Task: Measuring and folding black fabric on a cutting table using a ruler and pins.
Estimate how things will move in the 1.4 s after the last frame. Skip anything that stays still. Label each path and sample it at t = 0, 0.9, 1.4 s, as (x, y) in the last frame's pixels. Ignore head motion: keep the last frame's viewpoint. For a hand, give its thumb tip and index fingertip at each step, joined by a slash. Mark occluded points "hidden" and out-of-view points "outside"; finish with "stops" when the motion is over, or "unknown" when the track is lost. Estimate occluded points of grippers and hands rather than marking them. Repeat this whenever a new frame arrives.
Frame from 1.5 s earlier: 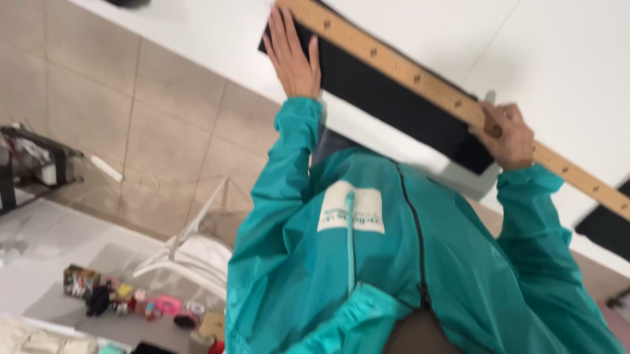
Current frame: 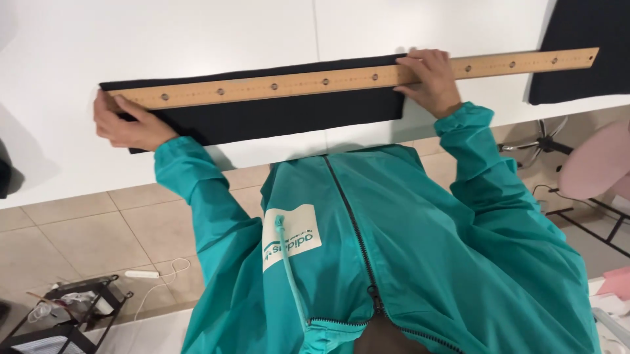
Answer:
folded black fabric strip: (258, 108) (247, 100) (261, 107)
left hand: (114, 96)/(99, 91) (90, 94)/(73, 92) (103, 103)/(87, 99)
right hand: (399, 91)/(400, 60) (408, 79)/(411, 54) (405, 64)/(415, 40)

